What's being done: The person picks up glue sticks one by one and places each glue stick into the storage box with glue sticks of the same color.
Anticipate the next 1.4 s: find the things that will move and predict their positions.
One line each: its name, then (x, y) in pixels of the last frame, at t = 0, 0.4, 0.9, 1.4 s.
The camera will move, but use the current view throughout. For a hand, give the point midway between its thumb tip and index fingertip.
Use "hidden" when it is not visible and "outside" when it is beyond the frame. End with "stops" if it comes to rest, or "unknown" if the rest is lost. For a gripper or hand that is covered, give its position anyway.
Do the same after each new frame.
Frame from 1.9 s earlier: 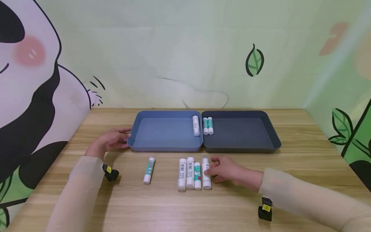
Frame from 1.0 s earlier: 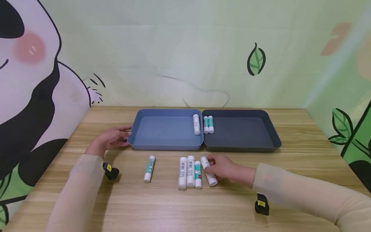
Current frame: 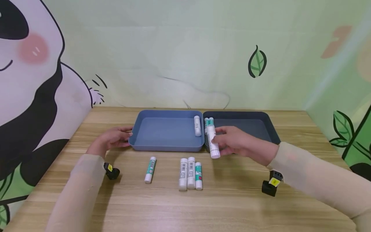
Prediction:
white glue stick: (213, 142) (210, 113) (205, 92) (201, 84)
right hand: (208, 134) (205, 108) (200, 90) (196, 83)

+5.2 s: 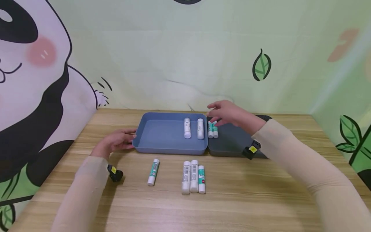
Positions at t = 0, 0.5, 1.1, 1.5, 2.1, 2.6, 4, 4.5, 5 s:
green and white glue stick: (202, 179) (202, 179) (202, 179) (202, 179) (202, 179) (202, 179) (204, 180) (205, 182) (208, 166)
right hand: (203, 111) (213, 115) (217, 134) (216, 146) (210, 163) (203, 168) (199, 171) (199, 172) (203, 156)

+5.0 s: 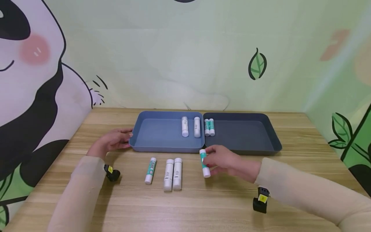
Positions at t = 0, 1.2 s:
green and white glue stick: (205, 164) (229, 92)
right hand: (200, 154) (220, 89)

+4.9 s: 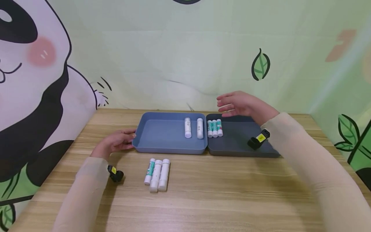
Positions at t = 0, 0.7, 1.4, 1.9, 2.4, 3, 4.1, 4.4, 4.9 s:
white glue stick: (164, 175) (164, 175) (164, 175) (164, 175) (164, 174) (168, 174) (169, 164) (172, 150) (191, 123)
right hand: (212, 102) (199, 131) (173, 157) (167, 162) (166, 163) (166, 164) (169, 153) (171, 140) (188, 115)

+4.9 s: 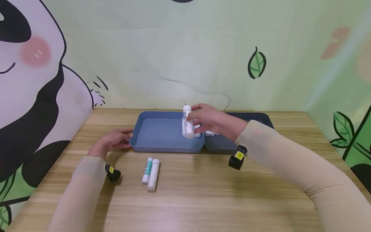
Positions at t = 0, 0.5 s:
white glue stick: (188, 122) (201, 106)
right hand: (185, 114) (198, 100)

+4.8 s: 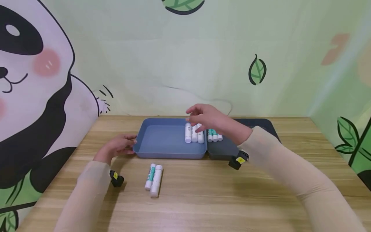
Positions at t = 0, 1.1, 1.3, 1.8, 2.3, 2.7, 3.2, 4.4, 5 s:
white glue stick: (157, 180) (157, 180) (157, 180) (157, 180) (157, 180) (159, 181) (160, 181) (173, 120) (183, 106)
right hand: (184, 117) (168, 167) (165, 169) (160, 169) (157, 172) (158, 171) (159, 168) (172, 114) (181, 103)

